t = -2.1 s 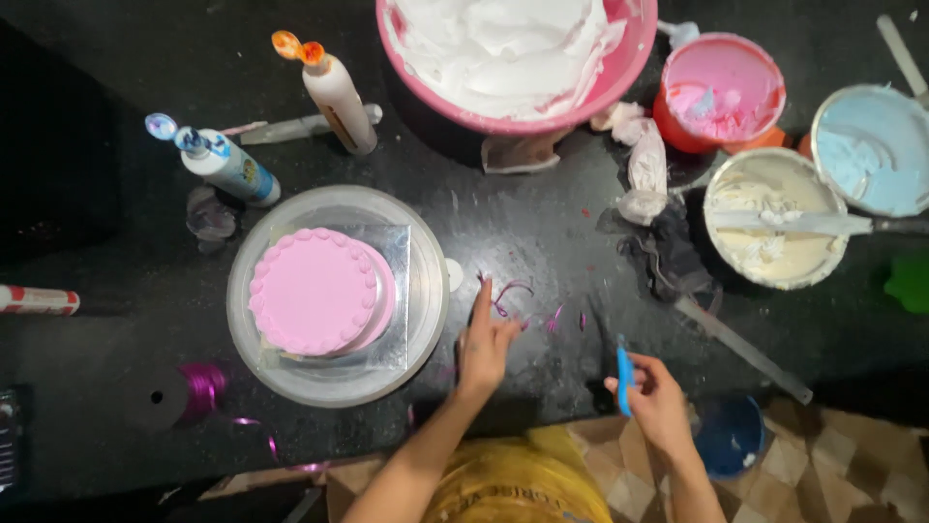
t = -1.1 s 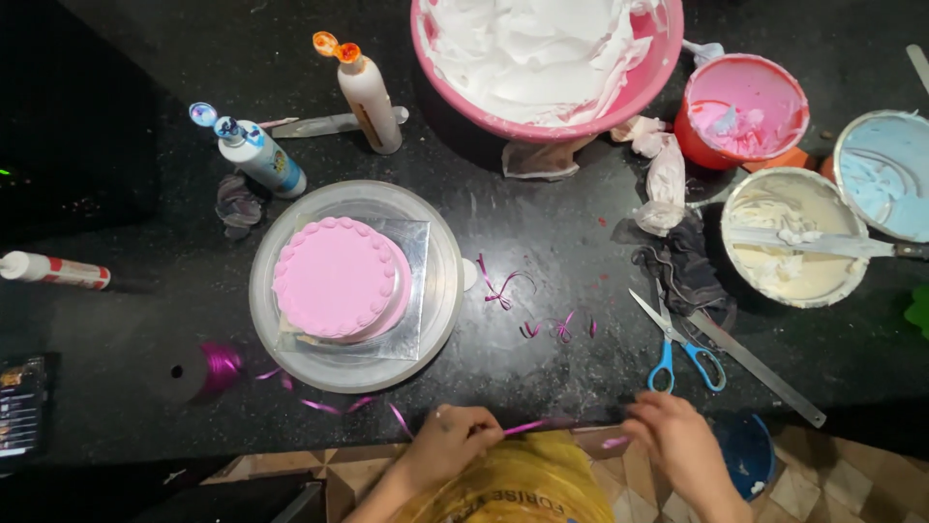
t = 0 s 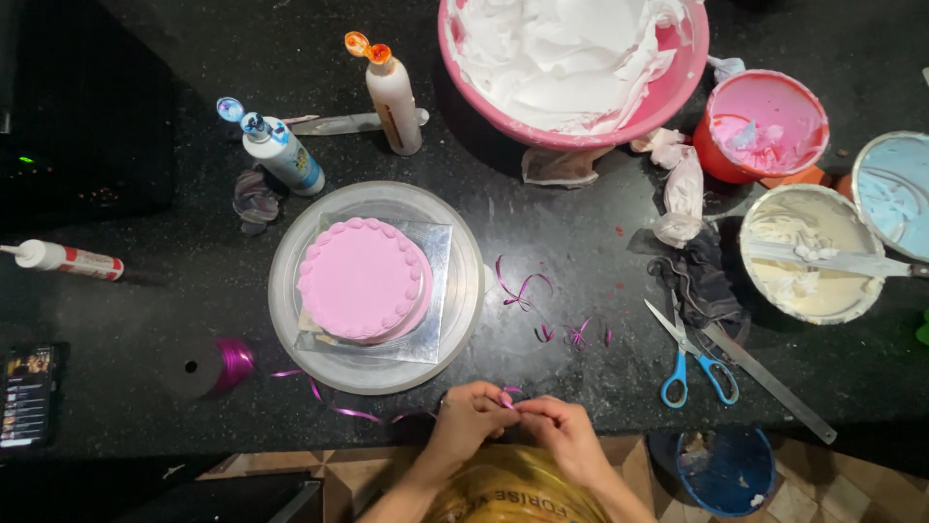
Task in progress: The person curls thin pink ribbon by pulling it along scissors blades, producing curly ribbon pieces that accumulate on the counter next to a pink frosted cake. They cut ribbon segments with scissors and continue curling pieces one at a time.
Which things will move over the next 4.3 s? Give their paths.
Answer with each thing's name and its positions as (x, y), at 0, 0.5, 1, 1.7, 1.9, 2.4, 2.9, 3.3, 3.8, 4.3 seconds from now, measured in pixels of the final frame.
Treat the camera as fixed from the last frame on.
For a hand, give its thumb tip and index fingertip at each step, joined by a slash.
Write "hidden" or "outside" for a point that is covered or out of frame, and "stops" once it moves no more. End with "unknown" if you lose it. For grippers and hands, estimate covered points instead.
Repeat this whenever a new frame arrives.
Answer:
pink ribbon bow: (508, 400) (510, 401) (509, 401) (515, 407) (507, 411) (510, 399) (510, 385) (530, 406) (525, 417) (511, 389)
left hand: (514, 415)/(508, 408) (503, 414)/(505, 413) (510, 409)/(512, 410) (510, 416)/(511, 422) (509, 416)/(510, 424) (511, 411)/(517, 411) (501, 383)/(504, 394) (528, 415)/(524, 409) (517, 412)/(520, 402) (505, 387)/(504, 387)
right hand: (528, 419)/(517, 414) (528, 410)/(521, 402) (529, 407)/(527, 393) (526, 411)/(521, 394) (522, 418)/(517, 399) (528, 424)/(516, 396) (536, 425)/(528, 407) (534, 400)/(528, 400) (531, 410)/(529, 412) (532, 421)/(526, 409)

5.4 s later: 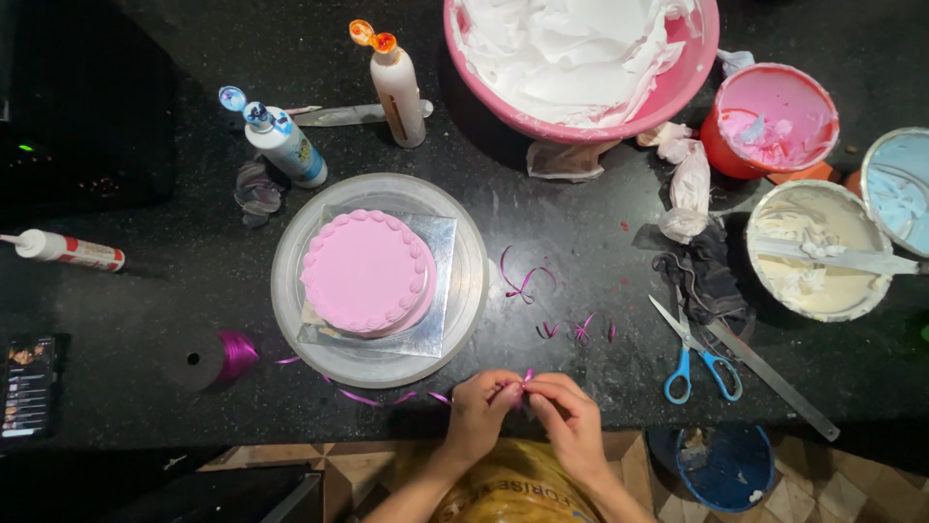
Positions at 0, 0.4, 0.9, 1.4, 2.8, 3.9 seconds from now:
pink ribbon bow: (524, 381) (520, 391) (525, 380) (526, 394) (529, 400) (529, 402)
long pink ribbon strand: (359, 398) (360, 402) (414, 392) (420, 395) (412, 395) (334, 384)
left hand: (515, 386)/(516, 381) (519, 395)/(522, 391) (515, 376)/(520, 373) (535, 399)/(539, 393) (515, 398)/(520, 374) (515, 407)/(521, 388)
right hand: (537, 399)/(532, 389) (535, 401)/(532, 389) (557, 399)/(559, 389) (538, 399)/(539, 387) (534, 409)/(536, 418) (535, 417)/(537, 426)

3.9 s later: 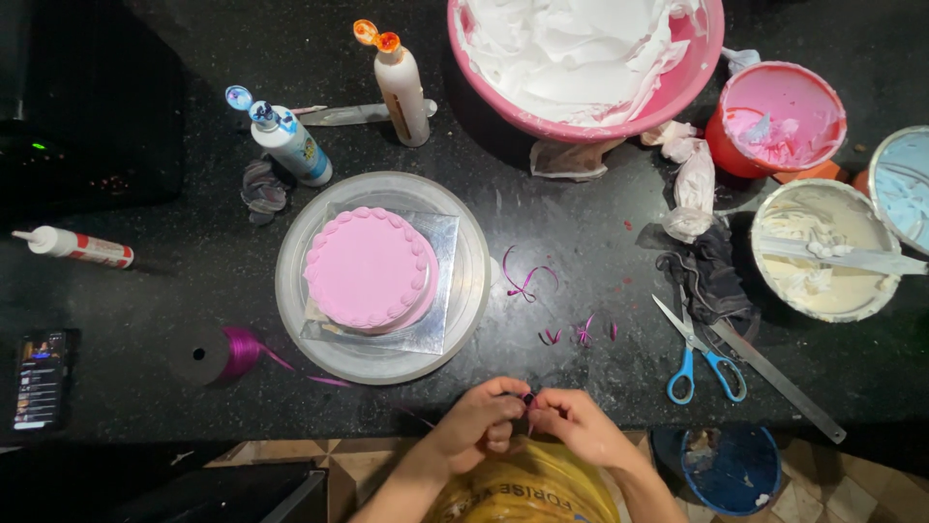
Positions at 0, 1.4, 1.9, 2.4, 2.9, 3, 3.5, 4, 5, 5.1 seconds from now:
pink ribbon bow: (528, 401) (529, 393) (530, 398) (530, 417) (527, 416) (529, 419) (535, 430) (527, 426) (551, 391) (562, 384)
long pink ribbon strand: (334, 382) (428, 382) (284, 345) (430, 382) (420, 384) (418, 389) (407, 389) (413, 391) (407, 382) (442, 400)
left hand: (514, 405)/(520, 387) (506, 386)/(510, 396) (505, 389)/(501, 407) (521, 406)/(517, 420) (515, 405)/(515, 417) (516, 405)/(518, 418) (526, 421)/(519, 430) (517, 415)/(506, 426) (551, 408)/(540, 376) (553, 419)/(545, 376)
right hand: (534, 415)/(536, 425) (540, 403)/(539, 397) (551, 418)/(550, 409) (543, 424)/(544, 406) (547, 427)/(551, 422) (544, 430)/(544, 402) (551, 440)/(556, 434) (547, 440)/(556, 440) (551, 408)/(546, 401) (555, 394)/(546, 395)

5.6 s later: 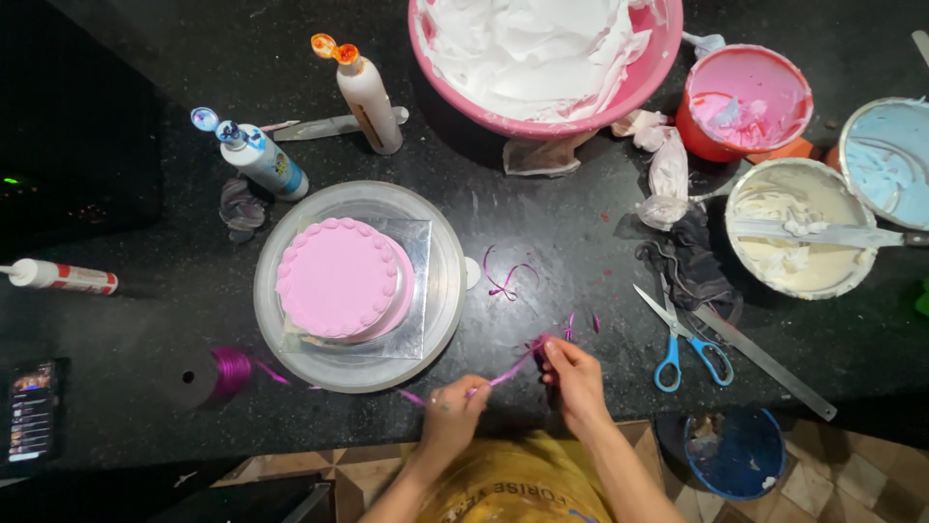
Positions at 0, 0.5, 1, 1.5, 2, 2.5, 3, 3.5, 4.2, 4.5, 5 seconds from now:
blue-handled scissors: (678, 331) (677, 333) (689, 352) (547, 444) (530, 413) (522, 410) (520, 401) (631, 331) (648, 319) stops
spool of shiny pink ribbon: (208, 376) (208, 376) (208, 376) (208, 376) (208, 376) (208, 376) (208, 376) (208, 376) (208, 376) (208, 376) (230, 425)
pink ribbon bow: (534, 350) (487, 388) (499, 377) (504, 369) (507, 365) (513, 369) (496, 368) (496, 368) (531, 273) (520, 294) (520, 294)
long pink ribbon strand: (412, 398) (413, 393) (415, 388) (425, 387) (425, 389) (425, 387) (274, 365) (393, 398) (390, 397) (241, 385) (303, 439)
left hand: (490, 387)/(488, 386) (477, 367)/(477, 370) (475, 373)/(472, 364) (488, 368)/(483, 366) (493, 375)/(490, 374) (491, 375)/(490, 380) (490, 375)/(491, 379) (470, 388)/(467, 379) (466, 416)/(465, 403) (372, 451)/(365, 441) (234, 435)/(174, 404)
right hand: (555, 346)/(550, 342) (671, 363)/(687, 343) (703, 391)/(709, 358) (561, 491)/(565, 456) (538, 449)/(543, 427) (530, 443)/(533, 421) (530, 435)/(534, 415) (622, 369)/(638, 344) (519, 313)/(511, 284) (470, 423)/(469, 411) (256, 501)/(233, 425)

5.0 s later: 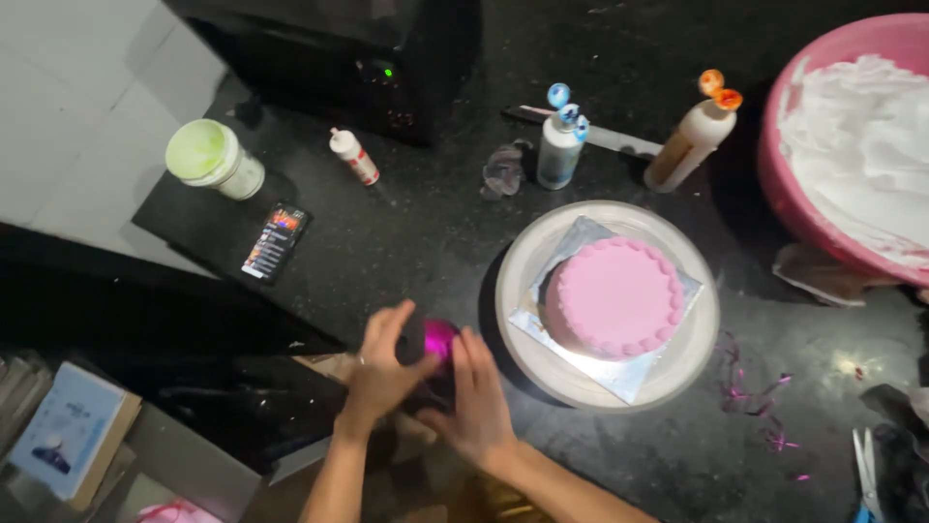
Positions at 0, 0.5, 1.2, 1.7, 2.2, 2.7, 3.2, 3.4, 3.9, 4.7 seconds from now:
spool of shiny pink ribbon: (433, 346) (419, 436) (422, 433) (381, 422) (412, 325) (423, 322) stops
long pink ribbon strand: (464, 390) (469, 450) (476, 484) (569, 478) (580, 471) (722, 513) (753, 519) (739, 507) (721, 500) (722, 503)
left hand: (430, 355)/(402, 302) (405, 435)/(414, 373) (401, 410)/(431, 388) (368, 394)/(372, 358) (426, 328)/(379, 289) (707, 502)/(707, 499) (754, 520)/(757, 490) (703, 499)/(695, 509) (695, 514)/(694, 501) (655, 497)/(664, 493)
right hand: (425, 422)/(449, 352) (480, 437)/(463, 430) (489, 486)/(472, 459) (633, 517)/(628, 516) outside outside outside outside (718, 515)/(715, 507) outside/(802, 519)

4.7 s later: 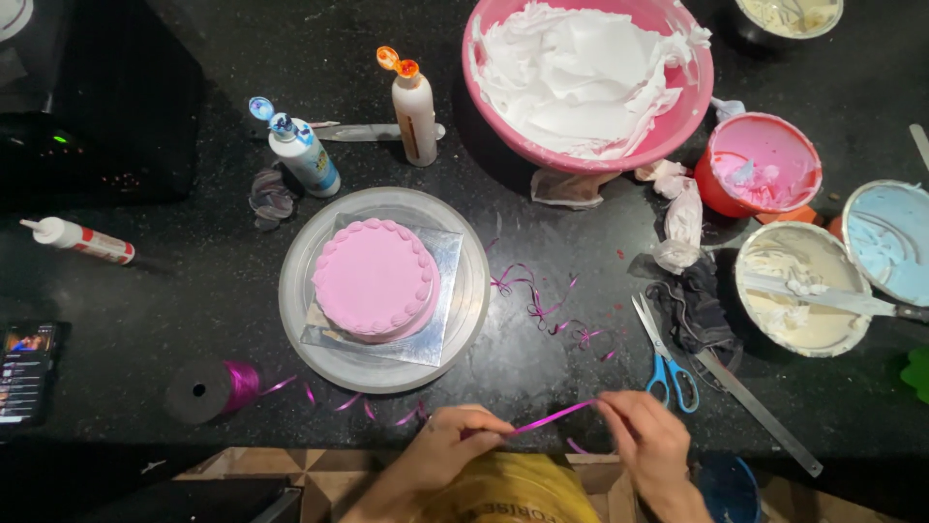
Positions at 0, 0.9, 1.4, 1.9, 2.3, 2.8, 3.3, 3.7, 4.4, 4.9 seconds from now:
long pink ribbon strand: (552, 417) (527, 413) (506, 409) (513, 423) (512, 421) (507, 407) (516, 419) (520, 422) (505, 395) (510, 399)
left hand: (501, 442)/(510, 433) (503, 434)/(501, 431) (505, 419)/(509, 414) (511, 426)/(505, 428) (510, 423)/(510, 427) (509, 416)/(515, 417) (508, 413)/(509, 416) (519, 424)/(517, 415) (498, 397)/(498, 398) (505, 401)/(499, 399)
right hand: (597, 408)/(601, 399) (534, 425)/(528, 423) (522, 423)/(523, 417) (528, 418)/(520, 397) (525, 432)/(517, 408) (525, 432)/(513, 404) (527, 465)/(520, 450) (525, 407)/(527, 407) (517, 425)/(516, 417) (520, 428)/(516, 425)

